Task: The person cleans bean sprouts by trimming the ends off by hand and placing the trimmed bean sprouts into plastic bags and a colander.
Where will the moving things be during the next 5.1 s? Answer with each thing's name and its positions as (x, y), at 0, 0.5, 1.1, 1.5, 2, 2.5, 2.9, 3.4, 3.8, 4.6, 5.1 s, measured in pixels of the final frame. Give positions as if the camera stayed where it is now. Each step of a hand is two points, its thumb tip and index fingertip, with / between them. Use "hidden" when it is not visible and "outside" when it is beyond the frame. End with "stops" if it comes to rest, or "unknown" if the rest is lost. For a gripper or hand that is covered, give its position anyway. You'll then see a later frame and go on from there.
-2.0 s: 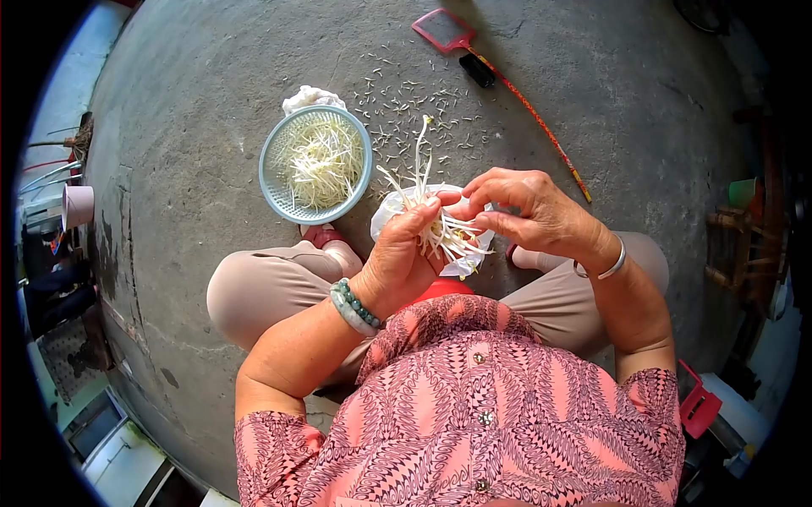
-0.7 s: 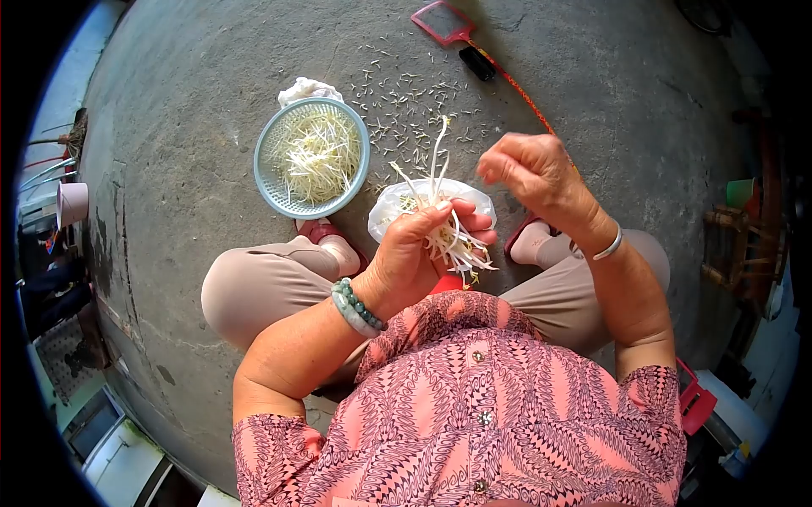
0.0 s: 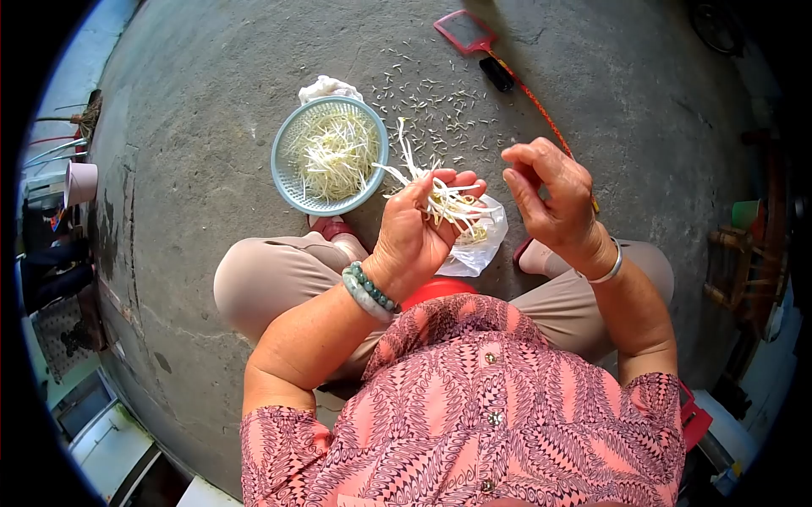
right hand: (512, 174)/(512, 159) (513, 181)/(515, 171) (501, 208)/(506, 197) (511, 196)/(513, 191) (516, 187)/(517, 182) (528, 159)/(519, 145) (501, 206)/(505, 198) (498, 206)/(507, 203) (526, 165)/(516, 151) (488, 194)/(480, 192) (484, 195)/(480, 193)

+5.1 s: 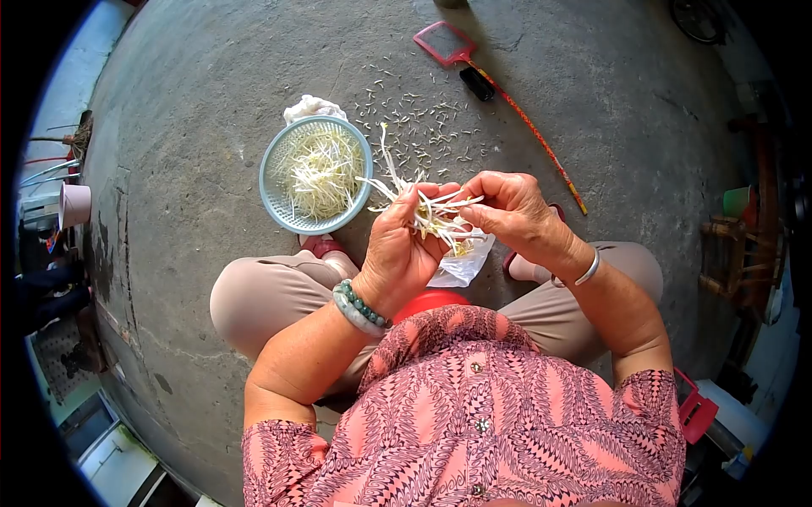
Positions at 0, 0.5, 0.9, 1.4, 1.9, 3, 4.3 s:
left hand: (406, 184)/(431, 187) (410, 184)/(433, 189) (444, 204)/(463, 216) (463, 219)/(478, 235) (457, 211)/(472, 226) (464, 227)/(469, 226) (457, 209)/(470, 215)
right hand: (461, 210)/(457, 208) (474, 213)/(472, 209) (489, 196)/(484, 197) (491, 192)/(479, 191) (541, 140)/(523, 145) (498, 210)/(495, 204) (498, 200)/(504, 198)

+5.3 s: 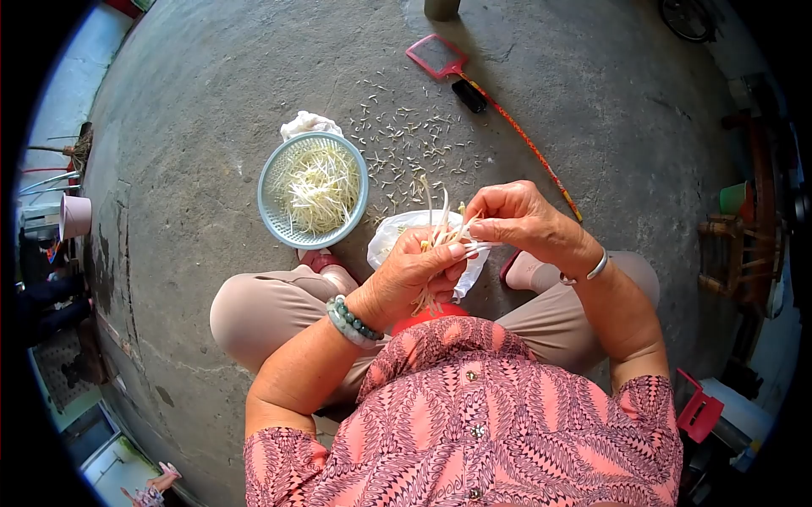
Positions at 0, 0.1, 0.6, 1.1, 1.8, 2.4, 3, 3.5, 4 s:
right hand: (472, 227)/(470, 230) (472, 227)/(471, 230) (485, 208)/(485, 208) (479, 227)/(482, 221) (483, 196)/(477, 177) (468, 243)/(470, 233) (500, 171)/(502, 157) (474, 233)/(477, 227) (470, 233)/(469, 224)

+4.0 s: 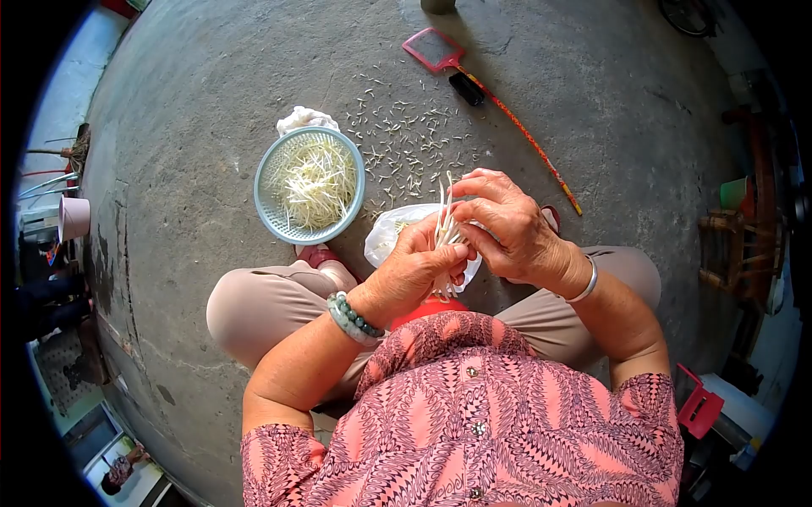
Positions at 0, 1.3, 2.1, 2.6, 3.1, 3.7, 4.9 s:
bunch of bean sprouts: (447, 233) (460, 245) (453, 236) (457, 237) (451, 241) (453, 243) (467, 245)
left hand: (469, 244)/(473, 231) (474, 261)/(479, 252) (468, 246)/(473, 239) (466, 243)/(473, 245) (470, 246)/(469, 260) (472, 242)/(474, 256) (470, 260)/(476, 258)
right hand: (466, 227)/(465, 217) (508, 159)/(511, 157) (473, 223)/(481, 215) (489, 200)/(495, 197) (465, 239)/(466, 232) (467, 238)/(472, 235) (487, 229)/(490, 219)

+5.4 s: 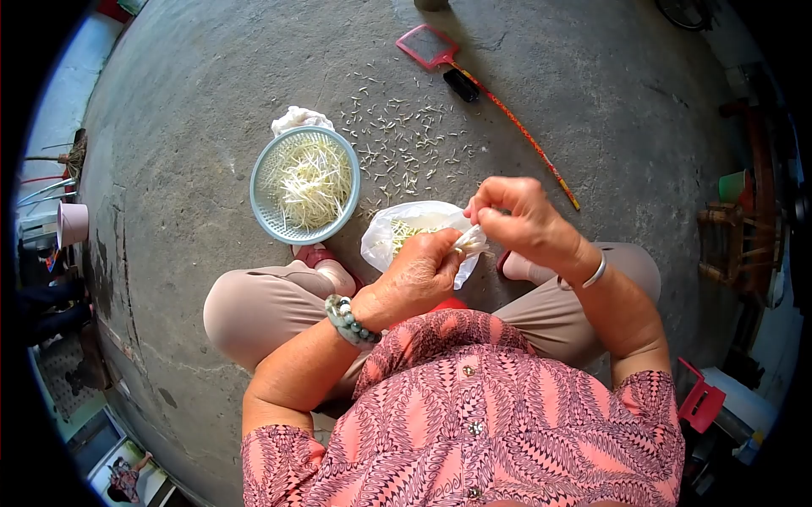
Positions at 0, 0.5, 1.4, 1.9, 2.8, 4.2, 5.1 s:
left hand: (465, 254)/(464, 254) (464, 253)/(477, 245) (463, 253)/(476, 248) (464, 250)/(477, 245) (470, 255)/(482, 257) (468, 259)/(483, 252) (462, 244)/(481, 243)
right hand: (481, 219)/(479, 220) (498, 166)/(498, 153) (484, 230)/(479, 226) (488, 227)/(485, 225) (477, 239)/(475, 228) (484, 234)/(481, 227) (478, 232)/(477, 229)

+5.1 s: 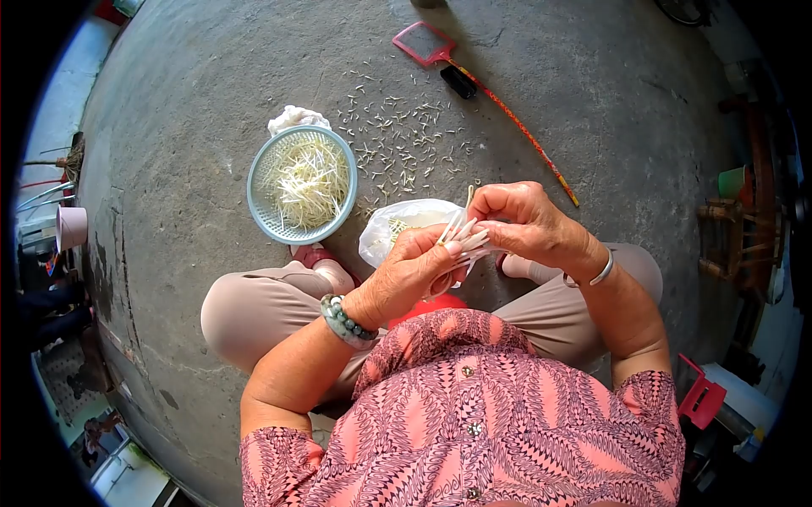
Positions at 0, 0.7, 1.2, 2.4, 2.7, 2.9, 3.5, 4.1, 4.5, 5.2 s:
bunch of bean sprouts: (459, 242) (460, 242) (452, 242) (462, 252) (440, 236) (438, 236) (440, 240) (440, 248) (430, 245) (427, 235)
left hand: (460, 244)/(478, 243) (458, 244)/(475, 253) (457, 246)/(471, 250) (465, 258)/(474, 264) (440, 234)/(455, 231) (438, 229)/(453, 229) (447, 234)/(466, 222) (412, 211)/(467, 219) (397, 199)/(443, 199) (401, 202)/(437, 200)
right hand: (475, 231)/(475, 228) (487, 200)/(484, 204) (476, 214)/(469, 220) (482, 225)/(477, 229) (505, 157)/(494, 146) (495, 166)/(457, 168) (463, 176)/(453, 172) (447, 197)/(424, 196) (431, 268)/(428, 230) (429, 275)/(433, 267)

